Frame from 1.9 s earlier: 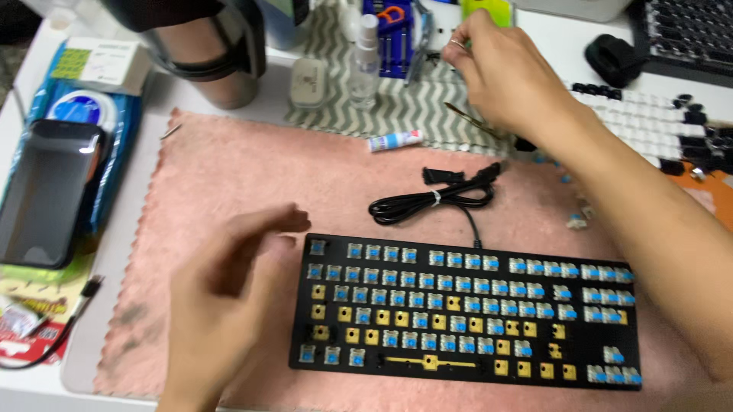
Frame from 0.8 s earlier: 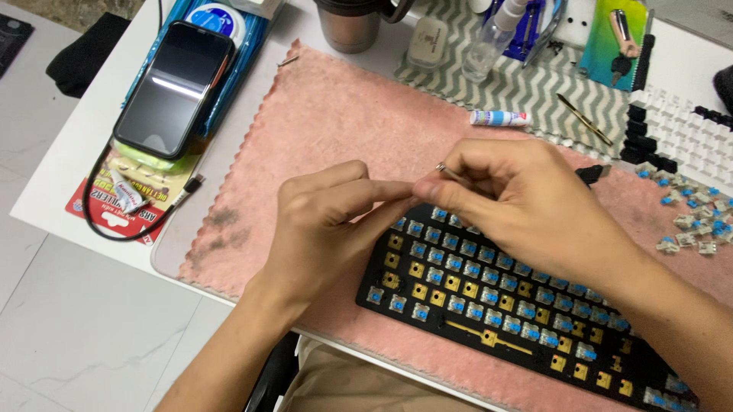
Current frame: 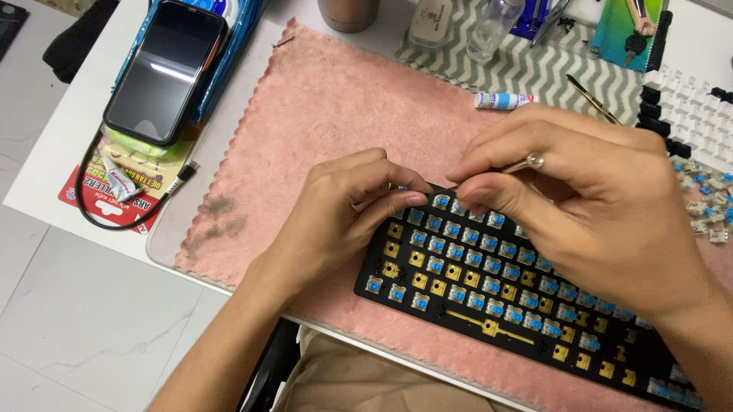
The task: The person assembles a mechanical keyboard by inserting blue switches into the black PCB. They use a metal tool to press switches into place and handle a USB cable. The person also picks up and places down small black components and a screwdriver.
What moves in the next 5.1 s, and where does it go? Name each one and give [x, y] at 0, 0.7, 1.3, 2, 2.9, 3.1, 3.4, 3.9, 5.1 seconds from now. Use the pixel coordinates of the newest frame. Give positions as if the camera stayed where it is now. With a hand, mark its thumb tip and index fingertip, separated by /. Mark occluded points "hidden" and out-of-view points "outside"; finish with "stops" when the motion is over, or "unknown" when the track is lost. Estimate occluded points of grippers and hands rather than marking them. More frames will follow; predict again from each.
silver flat-tip screwdriver: [504, 172] [466, 161] [447, 168] [447, 166] [449, 161] [448, 161] [447, 161] [443, 167] hidden
left hand: [422, 197]/[424, 194] [416, 187]/[419, 184] [408, 195]/[424, 183] [404, 196]/[420, 192] [401, 198]/[414, 193] [400, 197]/[412, 191] [404, 202]/[415, 182] [371, 171]/[401, 172] [328, 145]/[359, 114]
right hand: [456, 185]/[458, 174] [443, 179]/[448, 148] [439, 173]/[428, 165] [441, 168]/[438, 167] [440, 163]/[436, 159] [438, 163]/[436, 160] [437, 161]/[435, 159] [433, 170]/[427, 165] [424, 193]/[445, 179]

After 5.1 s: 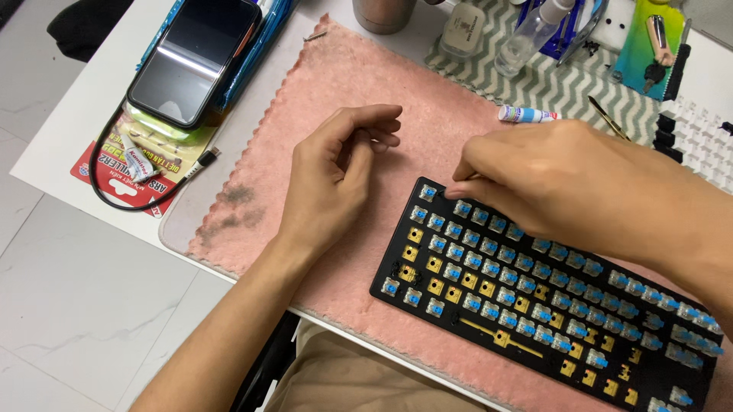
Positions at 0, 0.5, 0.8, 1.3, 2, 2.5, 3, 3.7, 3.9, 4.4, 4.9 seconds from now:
silver flat-tip screwdriver: hidden [451, 182] [498, 191] [594, 208] outside [705, 290] [681, 280] [653, 265] [617, 235] [582, 216] hidden
left hand: [363, 141]/[399, 113] [377, 129]/[392, 95] [393, 132]/[401, 130] [387, 131]/[394, 139] [541, 249]/[525, 231] [578, 295]/[553, 272] [581, 294]/[549, 267] [546, 287]/[539, 232] [512, 259]/[496, 222] [481, 231]/[469, 204] [477, 226]/[470, 201]
right hand: [455, 197]/[476, 185] [470, 187]/[496, 184] [440, 204]/[506, 183] [441, 199]/[486, 188] outside/[729, 230] [658, 301]/[654, 287] [645, 283]/[634, 265] [624, 267]/[609, 254] [599, 237]/[594, 235] [564, 217]/[560, 216] [528, 232]/[549, 226]

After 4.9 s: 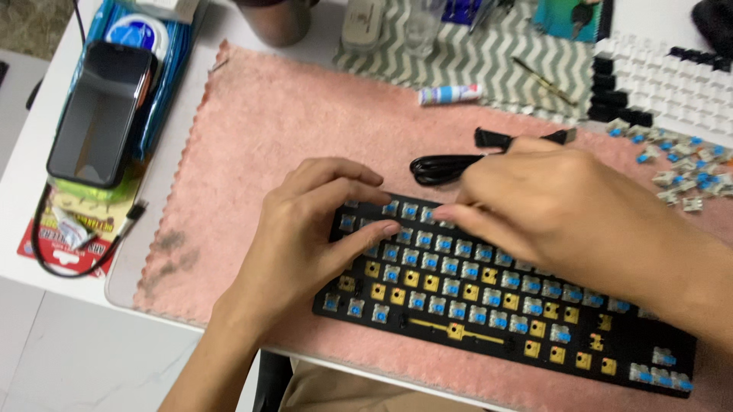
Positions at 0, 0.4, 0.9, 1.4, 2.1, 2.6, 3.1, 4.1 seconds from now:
silver flat-tip screwdriver: hidden hidden hidden hidden hidden [568, 80] outside hidden
left hand: [394, 225]/[383, 201] [377, 209]/[382, 197] [397, 227]/[397, 213] [403, 226]/[406, 204] [363, 188]/[369, 175] [325, 160]/[331, 154] [316, 165]/[328, 156] [322, 169]/[329, 162]
right hand: [444, 222]/[468, 210] [418, 226]/[442, 190] [416, 230]/[445, 209] [440, 203]/[444, 214] [521, 105]/[523, 120] [526, 103]/[516, 81] outside outside

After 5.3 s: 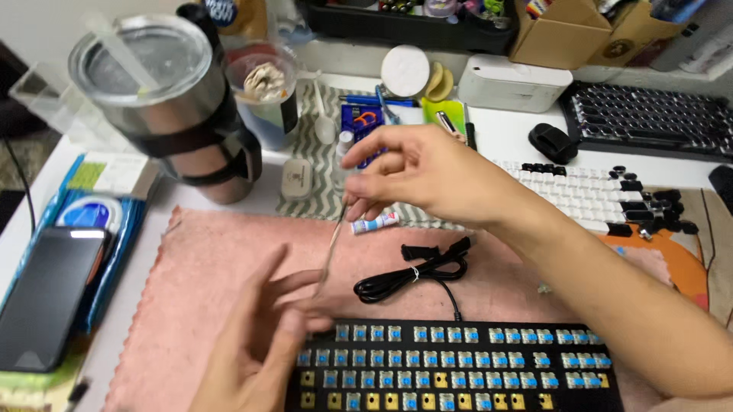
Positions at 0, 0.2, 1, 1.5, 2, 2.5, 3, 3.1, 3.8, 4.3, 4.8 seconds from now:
thin black-tipped screwdriver: [332, 250] [310, 287] [275, 266] [267, 291] stops
bunch of small black screws: [404, 153] [404, 153] [404, 153] [409, 153] [401, 205] [283, 269] [161, 336] [166, 335] [181, 320] [189, 314] [185, 314]
green-blue packet with nail clipper and key: [444, 117] [444, 117] [444, 117] [444, 117] [444, 117] [444, 117] [444, 117] [444, 117] [444, 117] [448, 136] [449, 135]
left hand: [295, 311]/[288, 249] [305, 300]/[330, 269] [275, 290]/[283, 266] [248, 274]/[254, 251] [349, 201]/[402, 193] [231, 243]/[258, 220] [130, 295]/[154, 263] [136, 294]/[159, 258] [155, 279]/[175, 245] [164, 273]/[183, 248] [161, 271]/[182, 247]
right hand: [357, 185]/[347, 166] [430, 148]/[422, 139] [410, 157]/[402, 147] [410, 150]/[412, 148] [398, 190]/[395, 198] [434, 168]/[436, 158] [456, 158]/[439, 144] [434, 154]/[431, 149] [453, 122]/[443, 121] [461, 147]/[474, 133] [459, 143]/[473, 136]

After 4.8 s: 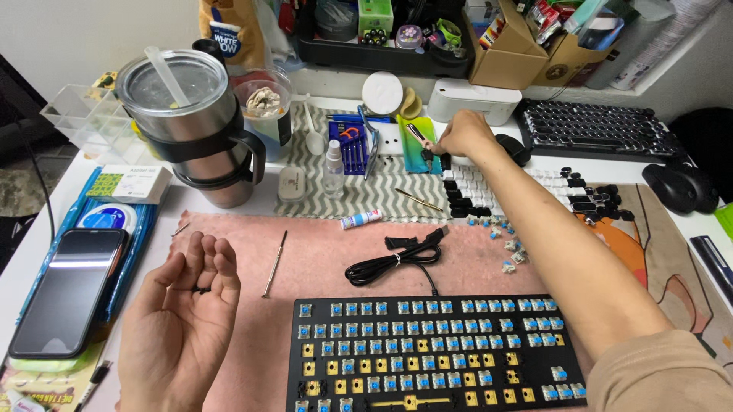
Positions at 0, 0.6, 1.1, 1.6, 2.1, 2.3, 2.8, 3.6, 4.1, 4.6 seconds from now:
bunch of small black screws: [202, 291] [203, 291] [205, 291] [210, 293] [232, 292] [249, 294] [289, 296] [295, 300] [275, 305] [273, 307]
left hand: [179, 257]/[196, 238] [181, 259]/[196, 239] [184, 260]/[200, 241] [191, 261]/[208, 241] [215, 262]/[230, 243] [235, 264]/[251, 245] [279, 264]/[310, 244] [292, 267]/[300, 260] [274, 269]/[302, 231] [286, 299]/[289, 232]
right hand: [430, 152]/[442, 146] [430, 146]/[443, 147] [434, 130]/[436, 127] [391, 160]/[383, 156] [388, 160]/[387, 157] [387, 163]/[391, 160] [392, 167]/[393, 168] [306, 293]/[286, 278] [365, 136]/[375, 128] [389, 155]/[382, 152]

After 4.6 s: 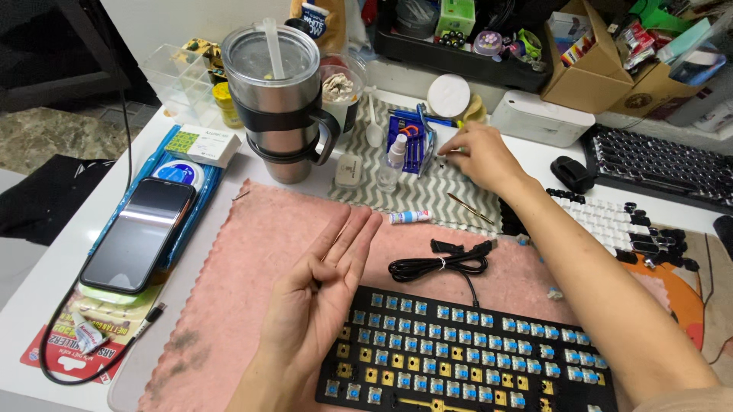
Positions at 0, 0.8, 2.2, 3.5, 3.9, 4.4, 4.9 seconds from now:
left hand: [338, 277]/[351, 214] [329, 248]/[357, 217] [331, 248]/[361, 219] [339, 252]/[369, 222] [344, 253]/[374, 226] [341, 251]/[370, 224] [335, 246]/[368, 225]
right hand: [445, 158]/[439, 154] [430, 166]/[424, 159] [460, 168]/[435, 150] [439, 175]/[430, 175] [446, 175]/[429, 174] [428, 172]/[429, 169] [435, 164]/[451, 155]

